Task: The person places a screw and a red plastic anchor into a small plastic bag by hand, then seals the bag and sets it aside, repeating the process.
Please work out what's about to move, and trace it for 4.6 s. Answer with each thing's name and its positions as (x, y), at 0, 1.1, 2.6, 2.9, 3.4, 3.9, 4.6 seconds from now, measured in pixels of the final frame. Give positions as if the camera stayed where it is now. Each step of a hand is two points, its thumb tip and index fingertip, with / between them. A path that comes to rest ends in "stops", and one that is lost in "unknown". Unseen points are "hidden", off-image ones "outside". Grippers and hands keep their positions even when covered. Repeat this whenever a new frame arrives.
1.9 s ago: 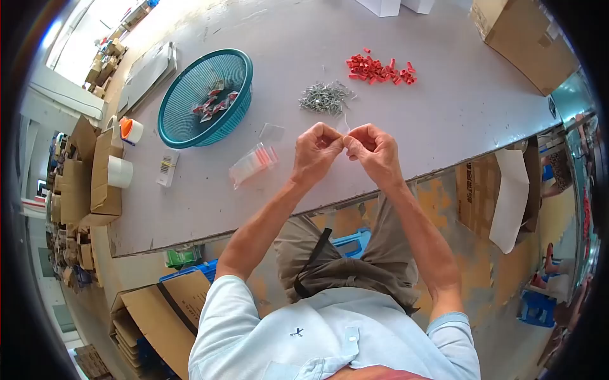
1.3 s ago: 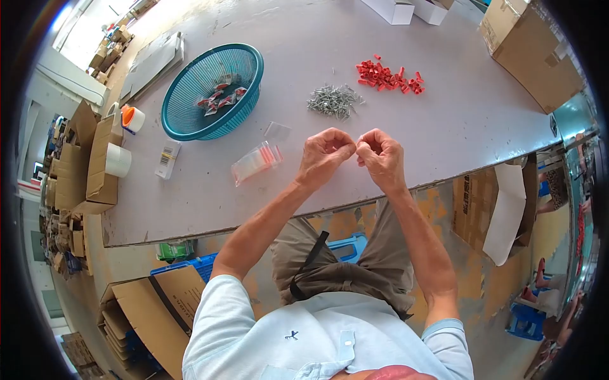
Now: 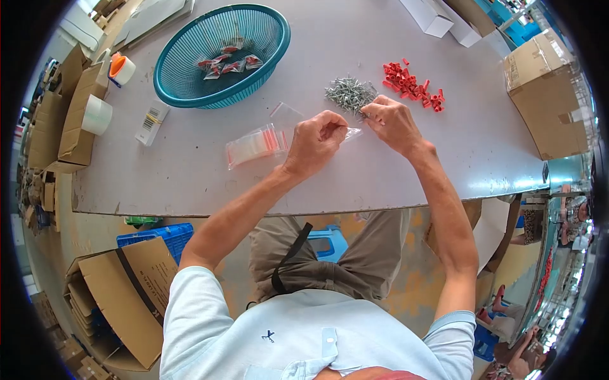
small clear zip bag: (351, 134) (347, 133) (358, 134) (359, 135) (356, 134) (352, 133) (342, 120)
small silver screws: (364, 115) (357, 114) (355, 130) (358, 130) (355, 134) hidden hidden
right hand: (369, 118)/(364, 109) (362, 117)/(360, 115) (354, 138)/(360, 126) (359, 136)/(363, 125) (363, 135)/(364, 123) (356, 130)/(356, 127) (362, 122)/(359, 123)

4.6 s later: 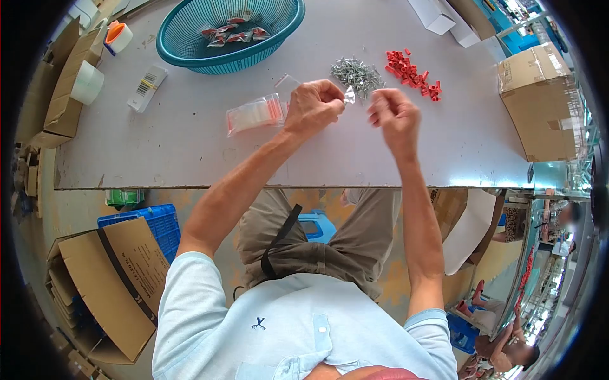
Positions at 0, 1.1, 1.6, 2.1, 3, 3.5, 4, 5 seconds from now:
small clear zip bag: (349, 95) (354, 97) (357, 109) (354, 112) (368, 129) (361, 131) (364, 131) (372, 137)
left hand: (340, 102)/(341, 100) (347, 100)/(346, 97) (349, 106)/(350, 105) (347, 108)/(347, 106) (358, 124)/(360, 120) (363, 121)/(362, 118) (362, 128)/(363, 122) (362, 130)/(361, 125)
right hand: (370, 98)/(367, 99) (356, 100)/(360, 92) (363, 103)/(362, 99) (358, 114)/(360, 116) (382, 140)/(384, 140) (381, 143)/(396, 129) (390, 143)/(392, 143) (382, 148)/(385, 148)

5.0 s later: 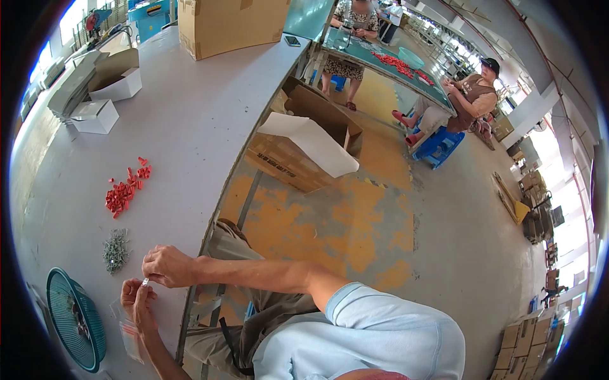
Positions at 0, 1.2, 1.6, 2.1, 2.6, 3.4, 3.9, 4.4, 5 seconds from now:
small clear zip bag: (146, 281) (144, 278) (143, 279) (132, 277) stops
pair of red plastic anchors: hidden hidden hidden hidden hidden (145, 224) (166, 219) (148, 222) (148, 222)
left hand: (142, 283)/(139, 282) (145, 282)/(143, 279) (141, 283)/(138, 282) (131, 282)/(129, 280) stops
right hand: (151, 280)/(152, 277) (237, 181)/(234, 182) (212, 300)/(208, 296) (149, 185)/(149, 183) (136, 190)/(135, 186) (142, 227)/(143, 219) (143, 223)/(148, 215) (251, 229)/(244, 234) (250, 253)/(249, 259)

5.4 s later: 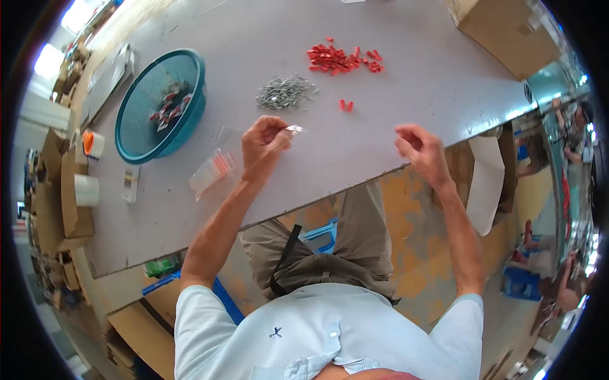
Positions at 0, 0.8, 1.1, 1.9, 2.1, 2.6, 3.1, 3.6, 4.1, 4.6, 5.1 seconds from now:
pair of red plastic anchors: (346, 105) (329, 119) (303, 130) (298, 126) (296, 128) (295, 129) (295, 128) (293, 129) (294, 131) (296, 134) hidden
right hand: (398, 140)/(398, 133) (324, 112)/(327, 110) (297, 123)/(301, 119) (298, 132)/(301, 131) (298, 134)/(299, 133) (299, 135)/(300, 135) (298, 132)/(305, 135) (294, 133)/(285, 126) (293, 130)/(294, 131) (296, 133)/(297, 127) (310, 128)/(312, 128)

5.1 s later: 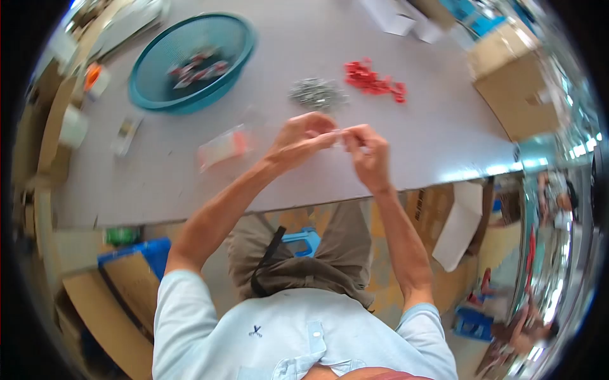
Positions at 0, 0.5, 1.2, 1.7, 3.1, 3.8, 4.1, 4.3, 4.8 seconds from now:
small clear zip bag: (339, 135) (334, 147) (335, 149) (336, 152) (194, 60) hidden hidden hidden hidden
small clear zip bag: (253, 116) (253, 116) (253, 116) (253, 116) (253, 116) (275, 119) (313, 151) (331, 159) (330, 137)
left hand: (334, 132)/(333, 129) (334, 140)/(331, 137) (327, 140)/(325, 138) (329, 144)/(328, 141) (190, 60)/(189, 52) (242, 155)/(240, 141) (301, 151)/(303, 128) (321, 157)/(324, 150) (327, 144)/(320, 145)
right hand: (344, 134)/(345, 134) (344, 145)/(344, 144) (347, 151)/(345, 151) (343, 153)/(343, 153) (336, 140)/(333, 139) (281, 124)/(282, 125) (320, 155)/(318, 157) (340, 163)/(339, 166) (335, 151)/(338, 149)

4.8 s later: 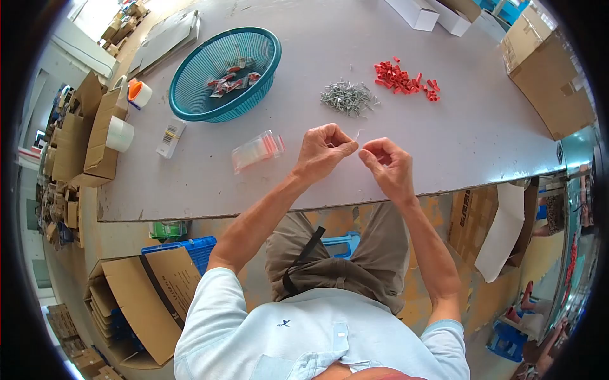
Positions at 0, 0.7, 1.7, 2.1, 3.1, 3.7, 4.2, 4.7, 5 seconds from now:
small clear zip bag: (358, 139) (356, 145) (355, 139) (350, 142) (347, 130) (340, 127) (332, 120) stops
left hand: (355, 146)/(348, 146) (357, 151)/(355, 147) (351, 143)/(350, 141) (348, 143)/(342, 141) (337, 131)/(336, 128) (333, 125)/(331, 124) (327, 119)/(325, 118) stops
right hand: (362, 151)/(365, 149) (363, 142)/(359, 144) (359, 140)/(359, 140) (356, 145)/(358, 145) (359, 118)/(362, 97) (346, 100)/(347, 96) (354, 95)/(353, 94) (350, 99)/(349, 97) (352, 100)/(350, 97)

